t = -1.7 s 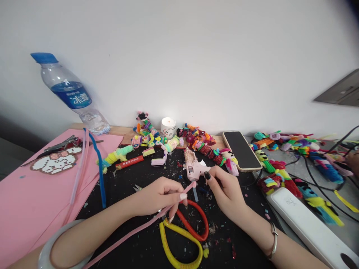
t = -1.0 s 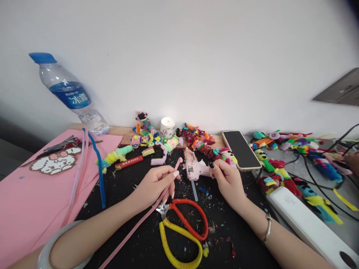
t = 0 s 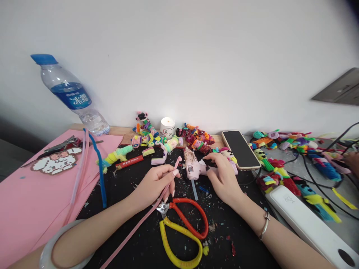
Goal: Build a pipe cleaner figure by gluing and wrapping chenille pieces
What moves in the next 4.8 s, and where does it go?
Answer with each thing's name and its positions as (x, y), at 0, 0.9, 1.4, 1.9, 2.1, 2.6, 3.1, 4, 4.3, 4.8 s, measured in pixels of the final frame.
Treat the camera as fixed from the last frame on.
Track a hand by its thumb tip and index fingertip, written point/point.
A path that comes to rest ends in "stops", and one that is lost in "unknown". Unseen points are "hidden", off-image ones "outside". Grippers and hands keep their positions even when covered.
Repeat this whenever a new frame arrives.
pink pipe cleaner: (151, 210) (161, 217) (161, 216) (161, 216) (161, 216) (154, 213) (149, 212) stops
pink hot glue gun: (195, 167) (207, 173) (205, 172) (205, 172) (206, 172) (206, 172) (206, 172) (205, 172) (205, 172) (207, 163)
right hand: (211, 169)/(204, 162) (199, 177)/(199, 175) (199, 177)/(199, 174) (200, 177)/(201, 176) (200, 177)/(202, 178) (199, 177)/(201, 178) (200, 177)/(203, 179) (200, 177)/(207, 182) (199, 178)/(205, 182) (205, 170)/(203, 161)

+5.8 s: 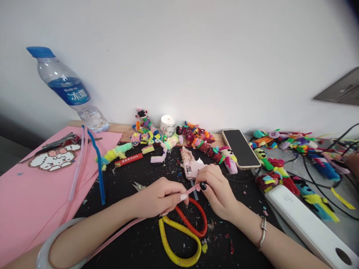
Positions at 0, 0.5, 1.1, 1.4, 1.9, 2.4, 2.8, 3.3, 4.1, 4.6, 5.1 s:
pink pipe cleaner: (142, 219) (139, 221) (139, 222) (141, 220) (142, 218) (141, 219) (140, 219) (139, 221) (141, 219) (149, 214) (150, 215)
right hand: (203, 184)/(197, 188) (200, 185)/(198, 192) (198, 187)/(197, 193) (202, 185)/(198, 194) (201, 184)/(195, 189) (199, 184)/(195, 188) (198, 183)/(195, 188) (197, 184)/(194, 189) (199, 183)/(191, 193) (196, 187)/(194, 194) (198, 187)/(194, 193)

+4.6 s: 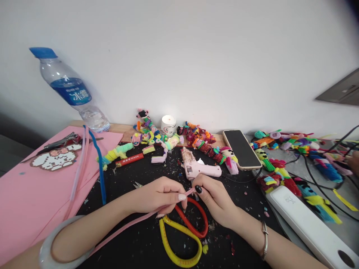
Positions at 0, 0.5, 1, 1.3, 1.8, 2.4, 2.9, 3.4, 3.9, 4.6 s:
pink pipe cleaner: (150, 214) (151, 215) (151, 216) (150, 215) (151, 215) (151, 216) (143, 219) (187, 189) (189, 187) (190, 191)
left hand: (187, 195)/(184, 210) (187, 195)/(185, 211) (187, 195)/(185, 211) (188, 195)/(184, 210) (187, 195)/(184, 210) (187, 194)/(184, 209) (185, 192)/(184, 204) (183, 194)/(182, 204) (183, 192)/(186, 201) (186, 197)/(184, 206)
right hand: (197, 188)/(194, 195) (199, 188)/(195, 194) (200, 188)/(196, 195) (202, 186)/(195, 199) (200, 191)/(194, 195) (200, 187)/(195, 192) (198, 185)/(193, 187) (198, 185)/(191, 186) (201, 183)/(194, 191) (193, 187)/(192, 197)

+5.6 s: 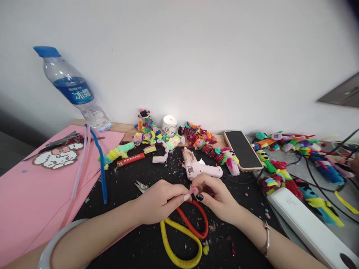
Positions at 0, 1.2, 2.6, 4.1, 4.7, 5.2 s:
pink pipe cleaner: (192, 191) (192, 190) (189, 190) (186, 182) (145, 212) (146, 213)
left hand: (186, 197)/(185, 205) (185, 196)/(184, 205) (186, 195)/(187, 202) (182, 188)/(187, 192) (175, 170)/(180, 171) (175, 168)/(180, 172)
right hand: (197, 195)/(193, 193) (192, 191)/(193, 192) (195, 187)/(194, 189) (202, 177)/(194, 174) (212, 167)/(213, 182) (208, 166)/(209, 173)

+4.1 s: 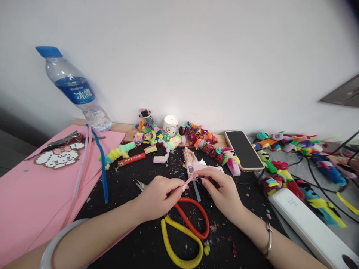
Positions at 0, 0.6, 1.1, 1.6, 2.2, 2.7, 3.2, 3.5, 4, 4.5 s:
pink pipe cleaner: (187, 182) (147, 212) (147, 213) (147, 212) (147, 212) (147, 211) (147, 211) (147, 211) (147, 211) (162, 210)
left hand: (183, 188)/(188, 192) (176, 170)/(181, 171) (176, 168)/(180, 172) (177, 168)/(181, 172) (176, 169)/(180, 172) (176, 169)/(181, 172) (176, 169)/(181, 172) (176, 169)/(181, 171) (176, 168)/(180, 172) (186, 173)/(181, 180)
right hand: (203, 178)/(195, 175) (213, 167)/(214, 182) (209, 167)/(210, 173) (221, 163)/(224, 180) (210, 165)/(212, 173) (209, 167)/(207, 164) (218, 162)/(214, 157) (218, 162)/(214, 156) (216, 162)/(211, 158) (203, 177)/(204, 197)

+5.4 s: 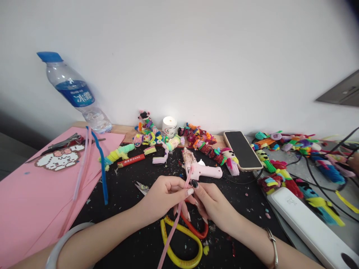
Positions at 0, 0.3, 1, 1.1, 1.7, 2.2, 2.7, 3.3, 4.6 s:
pink pipe cleaner: (178, 216) (176, 213) (175, 207) (174, 206) (169, 212) (169, 213) (167, 214) stops
pink hot glue gun: (195, 167) (195, 167) (195, 168) (200, 165) (205, 168) (206, 167) (205, 167) (204, 170) (206, 167)
left hand: (193, 189)/(194, 199) (192, 186)/(193, 196) (181, 171)/(184, 170) (180, 169)/(183, 170) (183, 172)/(183, 178) stops
right hand: (192, 183)/(196, 205) (192, 182)/(197, 205) (206, 176)/(200, 161) (205, 173)/(202, 161) (201, 173)/(202, 173) (202, 173)/(201, 172) (201, 173)/(201, 173) (200, 175)/(201, 175) (202, 173)/(202, 172)

